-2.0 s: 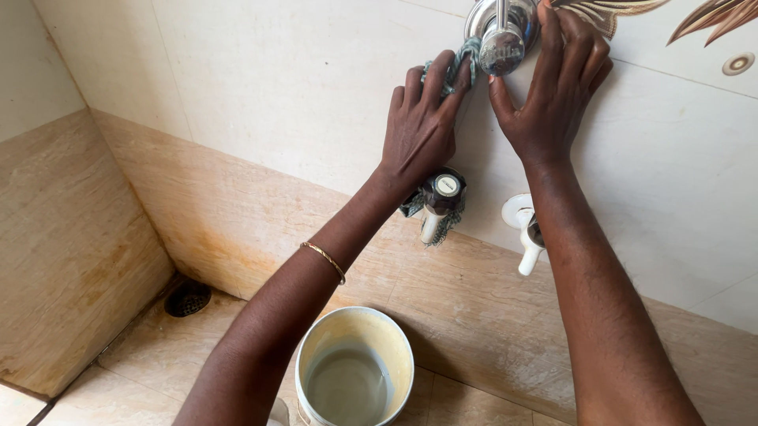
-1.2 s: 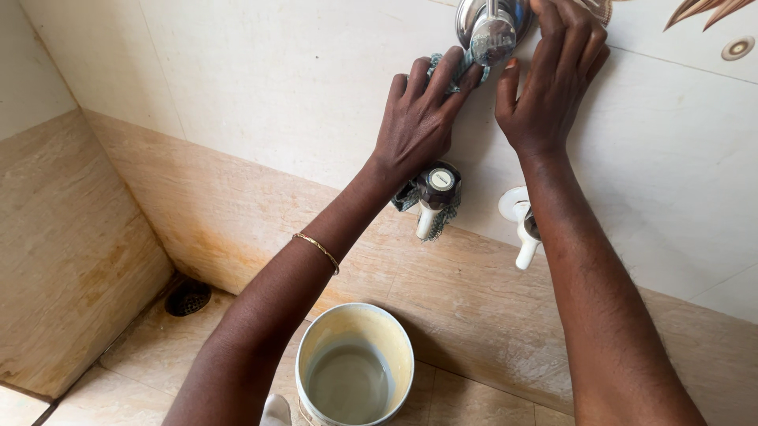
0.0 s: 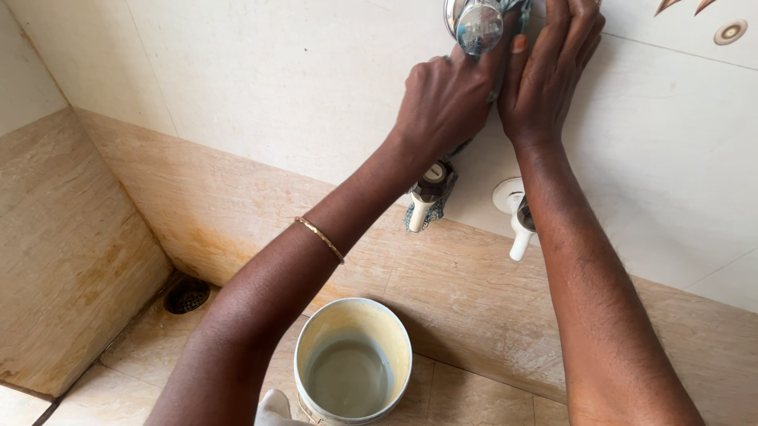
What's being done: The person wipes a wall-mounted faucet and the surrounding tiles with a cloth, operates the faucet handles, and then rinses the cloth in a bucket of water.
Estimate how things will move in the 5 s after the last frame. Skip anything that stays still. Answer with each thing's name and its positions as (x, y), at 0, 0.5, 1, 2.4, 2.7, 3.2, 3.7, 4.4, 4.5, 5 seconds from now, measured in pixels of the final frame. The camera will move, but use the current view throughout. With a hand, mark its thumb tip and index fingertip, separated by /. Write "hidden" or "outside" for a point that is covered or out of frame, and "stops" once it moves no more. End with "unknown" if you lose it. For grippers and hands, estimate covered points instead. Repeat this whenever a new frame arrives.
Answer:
green checkered cloth: (459, 144) (461, 145) (441, 139) hidden (415, 139) (420, 136) (424, 134) (430, 122) (429, 122) (445, 94)
left hand: (467, 76)/(490, 22) (472, 73)/(496, 11) (424, 99)/(452, 50) unknown
right hand: (525, 39)/outside (525, 39)/outside (525, 43)/outside (529, 34)/outside (529, 33)/outside (533, 34)/outside (533, 32)/outside (520, 37)/outside (516, 38)/(521, 4) (543, 58)/(516, 19)

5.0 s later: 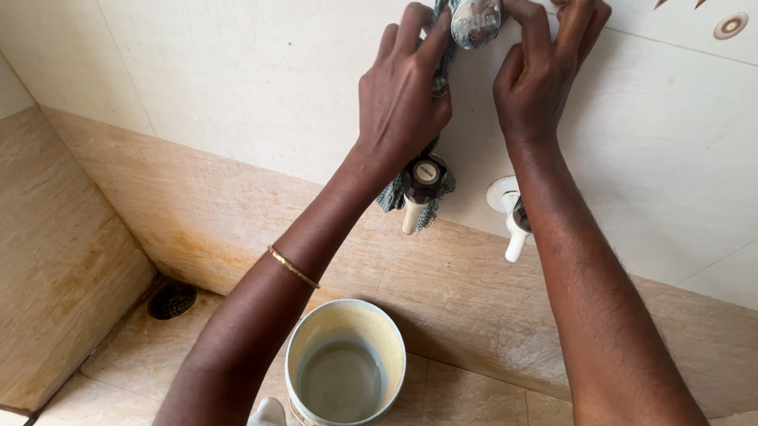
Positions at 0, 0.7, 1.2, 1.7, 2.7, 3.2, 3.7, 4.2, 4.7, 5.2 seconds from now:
green checkered cloth: (436, 89) (396, 137) (439, 122) (436, 111) (506, 119) (485, 108) (500, 81) (468, 99) (415, 84) (427, 82)
left hand: (427, 83)/(445, 11) (410, 26)/outside (465, 42)/outside (460, 25)/outside (398, 147)/(412, 121) (436, 182)/(430, 137) (433, 185)/(433, 138) (437, 186)/(435, 138) (437, 183)/(430, 139) (437, 185)/(433, 145)
right hand: (537, 50)/(509, 10) (536, 44)/outside (526, 43)/outside (532, 42)/outside (524, 3)/outside (515, 89)/(521, 43) (544, 45)/outside (509, 69)/(544, 17) (428, 97)/(415, 74) (439, 77)/(447, 81)

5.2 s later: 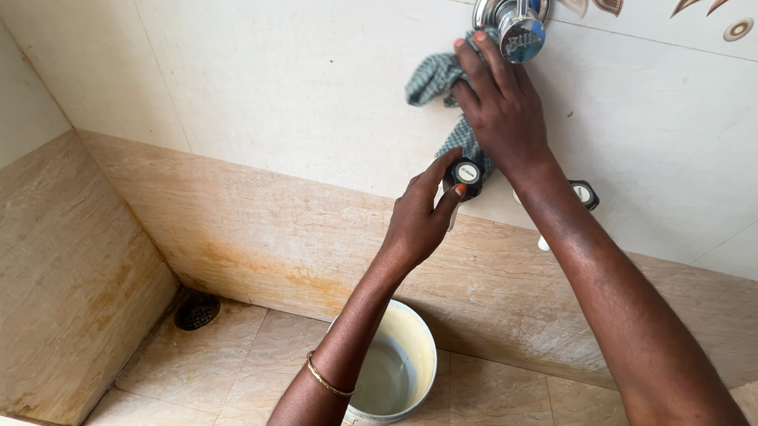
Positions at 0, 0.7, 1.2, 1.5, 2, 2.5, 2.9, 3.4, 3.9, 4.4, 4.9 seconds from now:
green checkered cloth: (448, 92) (481, 95) (505, 97) (492, 109) (515, 92) (500, 83) (512, 77) (510, 83) (552, 108) (494, 84) (488, 77)
left hand: (465, 190)/(458, 152) (461, 193)/(458, 158) (464, 193)/(459, 156) (461, 192)/(457, 156) (460, 193)/(455, 159) (453, 188)/(451, 153) (454, 189)/(453, 153) (456, 191)/(453, 153) (449, 196)/(448, 155) (457, 191)/(453, 175) (455, 191)/(452, 156)

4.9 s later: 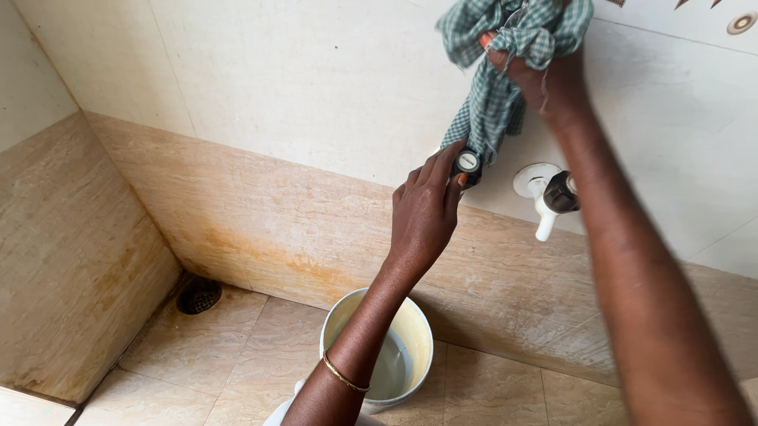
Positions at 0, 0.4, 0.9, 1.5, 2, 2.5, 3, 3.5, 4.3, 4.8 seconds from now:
green checkered cloth: (497, 65) (512, 87) (599, 212) (497, 165) (490, 120) (488, 109) (487, 99) (494, 95) (489, 106) (491, 101)
left hand: (460, 181)/(458, 145) (465, 180)/(453, 149) (547, 257)/(548, 210) (376, 155)/(392, 137) (478, 43)/outside (455, 37)/(489, 7) (437, 32)/(466, 14) (441, 55)/(469, 22) (449, 44)/(474, 13) (443, 66)/(469, 39)
right hand: (489, 56)/(509, 19) (508, 64)/(571, 15) (694, 173)/(670, 142) (612, 173)/(596, 139) (527, 48)/(550, 0) (538, 53)/outside (550, 59)/(544, 13) (544, 74)/(540, 31) (540, 62)/(537, 23) (547, 62)/(544, 19)

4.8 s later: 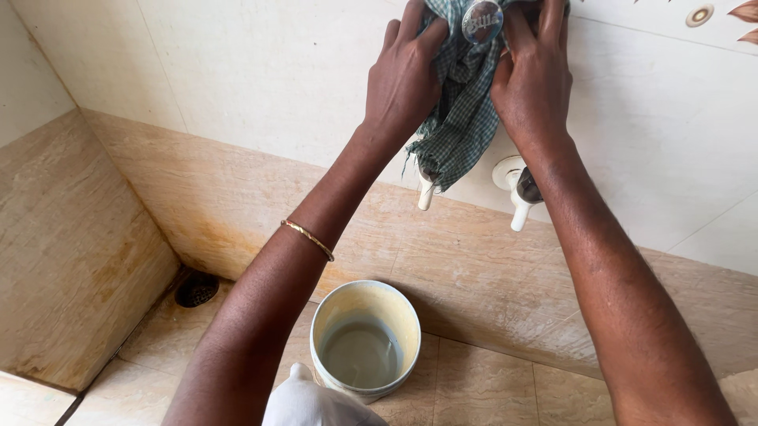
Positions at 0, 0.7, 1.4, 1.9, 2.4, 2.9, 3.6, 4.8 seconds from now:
green checkered cloth: (462, 95) (464, 84) (465, 77) (468, 80) (470, 79) (467, 90) stops
left hand: (416, 62)/(438, 34) (417, 67)/(439, 30) (427, 55)/(421, 4) (433, 58)/(427, 27) (436, 52)/(422, 6) (439, 47)/(435, 17) (447, 46)/(433, 12) (442, 52)/(423, 10)
right hand: (514, 54)/(505, 11) (510, 66)/(498, 27) (499, 50)/(505, 8) (503, 49)/outside (493, 45)/outside (481, 43)/(499, 4) (485, 43)/(504, 17) (485, 58)/(488, 54)

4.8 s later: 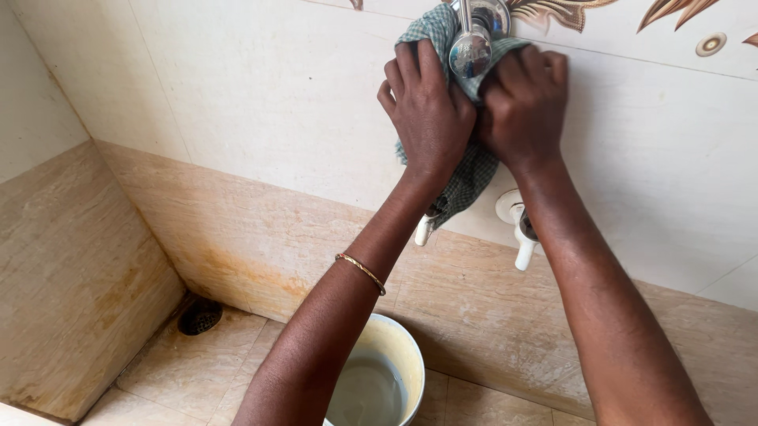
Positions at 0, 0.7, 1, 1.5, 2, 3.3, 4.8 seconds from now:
green checkered cloth: (471, 130) (469, 112) (465, 107) (463, 113) (463, 109) (472, 109) (470, 135)
left hand: (448, 89)/(429, 50) (436, 93)/(421, 54) (446, 90)/(437, 51) (444, 89)/(445, 48) (440, 74)/(438, 27) (446, 74)/(426, 35) (451, 81)/(423, 52)
right hand: (490, 95)/(493, 91) (494, 88)/(498, 53) (476, 108)/(487, 58) (482, 109)/(482, 64) (480, 86)/(486, 65) (488, 77)/(491, 47) (478, 82)/(502, 100)

